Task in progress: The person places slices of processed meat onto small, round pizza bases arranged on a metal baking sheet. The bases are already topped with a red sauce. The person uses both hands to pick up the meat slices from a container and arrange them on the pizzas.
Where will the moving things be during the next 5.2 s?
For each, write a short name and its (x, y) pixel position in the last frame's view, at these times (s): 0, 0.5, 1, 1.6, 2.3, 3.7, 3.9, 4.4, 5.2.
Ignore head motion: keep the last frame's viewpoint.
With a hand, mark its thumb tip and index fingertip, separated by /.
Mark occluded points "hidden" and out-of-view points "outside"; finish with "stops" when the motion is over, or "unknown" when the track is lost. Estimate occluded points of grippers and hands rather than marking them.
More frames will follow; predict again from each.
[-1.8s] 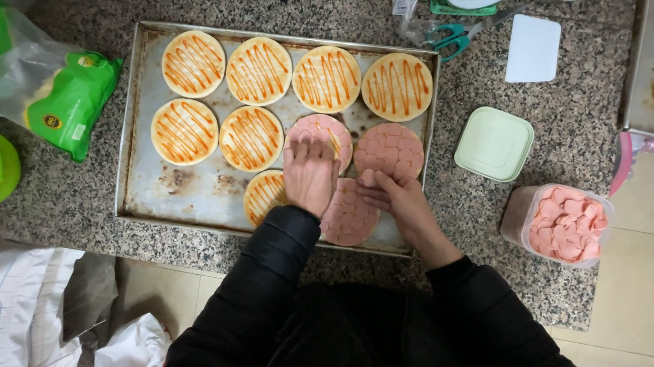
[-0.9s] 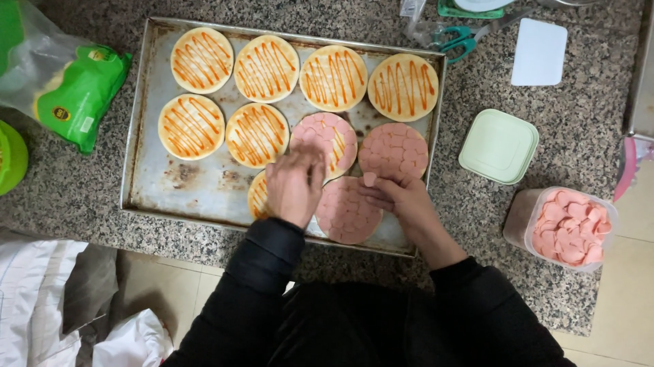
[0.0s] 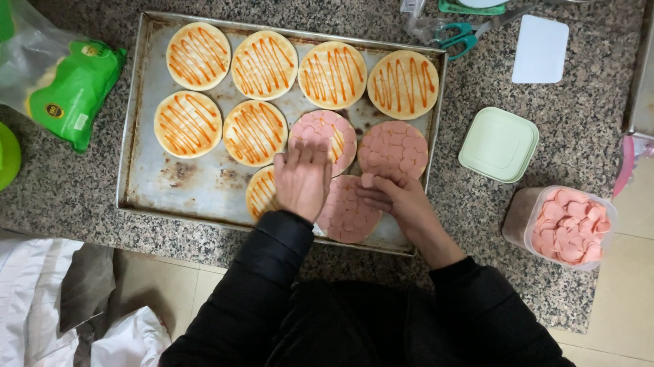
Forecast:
small stack of pink meat slices: hidden hidden hidden hidden hidden (474, 211) (427, 205) (374, 177) (373, 170)
left hand: (332, 162)/(324, 148) (363, 185)/(356, 182) (335, 135)/(332, 135) (336, 130)/(329, 126) (417, 194)/(401, 194) (481, 245)/(484, 230) (431, 222)/(429, 214) (311, 157)/(307, 160) (333, 146)/(325, 144)
right hand: (371, 178)/(365, 175) (362, 181)/(360, 177) (368, 174)/(360, 177) (370, 173)/(361, 175) (517, 200)/(513, 192) (487, 206)/(474, 196) (431, 196)/(420, 185) (374, 174)/(371, 164) (371, 167)/(371, 168)

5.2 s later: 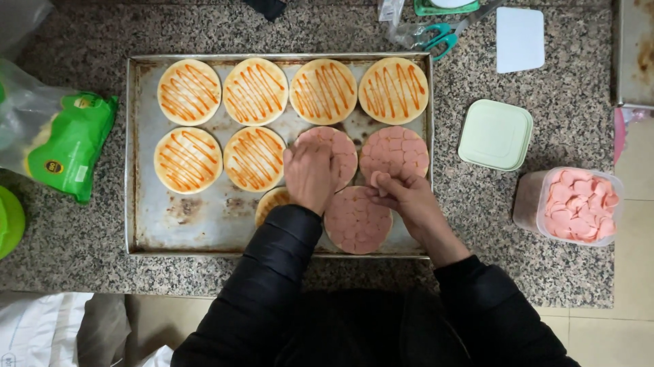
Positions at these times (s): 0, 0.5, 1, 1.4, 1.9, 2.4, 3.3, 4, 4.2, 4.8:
small stack of pink meat slices: (379, 179) (368, 184) (362, 190) (369, 185) (368, 184) (351, 204) (375, 258) (348, 212) (331, 212) (324, 208)
left hand: (335, 160)/(327, 160) (364, 172)/(360, 165) (345, 186)/(337, 187) (343, 171)/(337, 170) (335, 169)/(325, 167) (350, 210)/(345, 203) (373, 268)/(367, 267) (267, 205)/(265, 206) (282, 200)/(278, 199) (292, 192)/(280, 195)
right hand: (377, 177)/(377, 177) (369, 179)/(368, 178) (363, 184)/(358, 183) (366, 188)/(364, 172) (367, 186)/(364, 173) (350, 208)/(348, 196) (370, 250)/(366, 244) (347, 210)/(344, 201) (331, 207)/(331, 205) (327, 203)/(329, 202)

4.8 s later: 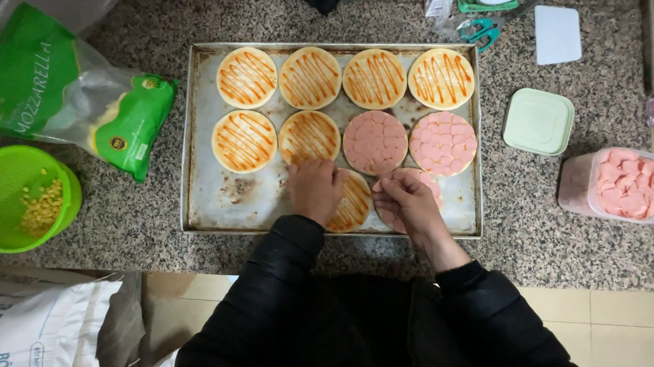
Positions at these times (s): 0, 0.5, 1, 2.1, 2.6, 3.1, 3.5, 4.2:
small stack of pink meat slices: (379, 186) (375, 187) (368, 189) (374, 188) (373, 190) (370, 196) hidden hidden
left hand: (347, 170)/(333, 175) (357, 176)/(346, 185) (367, 183)/(362, 189) (345, 183)/(337, 180) (343, 185)/(333, 181) (369, 195)/(360, 189) (351, 204)/(344, 195) (345, 195)/(335, 200)
right hand: (383, 181)/(383, 180) (375, 186)/(378, 182) (366, 191)/(369, 182) (377, 185)/(371, 182) (375, 187)/(370, 185) (387, 178)/(365, 180) (369, 181)/(351, 179) (381, 187)/(370, 182)

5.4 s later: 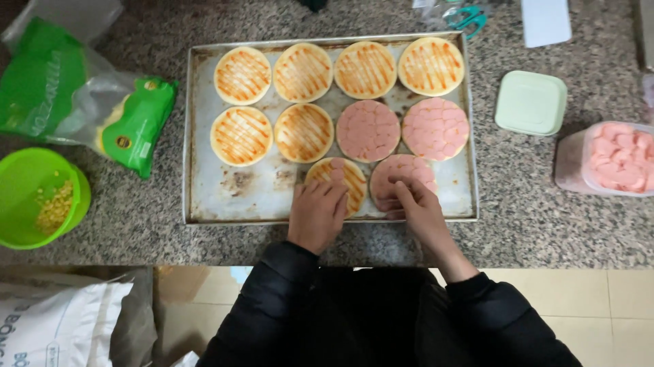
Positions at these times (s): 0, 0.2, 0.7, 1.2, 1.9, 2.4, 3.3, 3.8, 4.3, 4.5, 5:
small stack of pink meat slices: hidden hidden hidden hidden (644, 165) (482, 199) (377, 199) (361, 191) (360, 189) (359, 191) (368, 186)
left hand: (348, 195)/(349, 187) (394, 192)/(394, 185) (514, 191)/(510, 188) (534, 201)/(532, 197) (531, 205)/(527, 199) (495, 207)/(489, 194) (373, 200)/(374, 194) (359, 193)/(359, 182) (349, 185)/(353, 187) (356, 192)/(356, 192) (318, 193)/(316, 195)
right hand: (398, 184)/(389, 180) (466, 174)/(453, 171) (634, 171)/(639, 160) (597, 164)/(601, 138) (649, 159)/(638, 158) (481, 192)/(470, 191) (383, 188)/(382, 201) (362, 188)/(365, 200) (361, 186)/(365, 196) (359, 188)/(361, 196) (374, 178)/(375, 190)

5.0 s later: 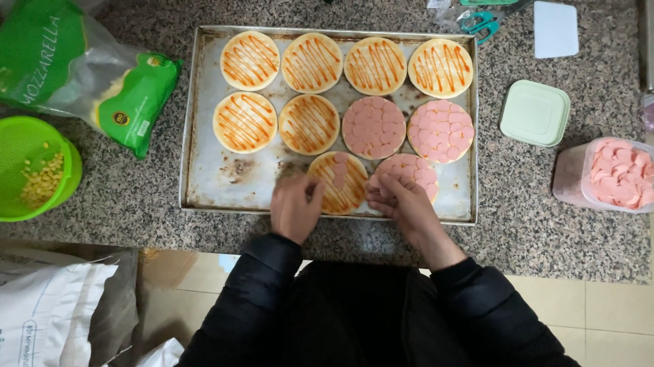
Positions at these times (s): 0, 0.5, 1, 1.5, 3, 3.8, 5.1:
small stack of pink meat slices: (374, 181) (373, 183) (372, 184) (371, 185) (372, 197) (366, 194) (361, 170)
left hand: (322, 185)/(319, 187) (341, 189)/(333, 198) (343, 189)/(333, 193) (340, 194)/(335, 192) (341, 204)/(333, 204) (338, 213)/(336, 211) (334, 158)/(328, 158)
right hand: (380, 174)/(380, 186) (380, 181)/(381, 185) (379, 180)/(379, 189) (379, 180)/(379, 188) (374, 196)/(367, 184) (370, 193)/(365, 189) (360, 167)/(360, 167)

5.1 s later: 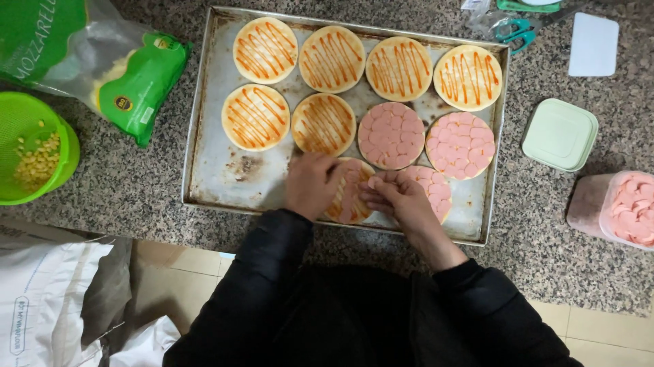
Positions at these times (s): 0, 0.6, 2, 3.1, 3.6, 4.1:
left hand: (346, 167)/(340, 165) (342, 162)/(330, 166) (331, 167)/(321, 171) (324, 178)/(327, 173) (446, 207)/(445, 204) (551, 240)/(542, 235)
right hand: (373, 180)/(372, 179) (374, 181)/(371, 178) (375, 172)/(358, 181) (391, 179)/(374, 183) (537, 205)/(521, 203) (647, 229)/(651, 221)

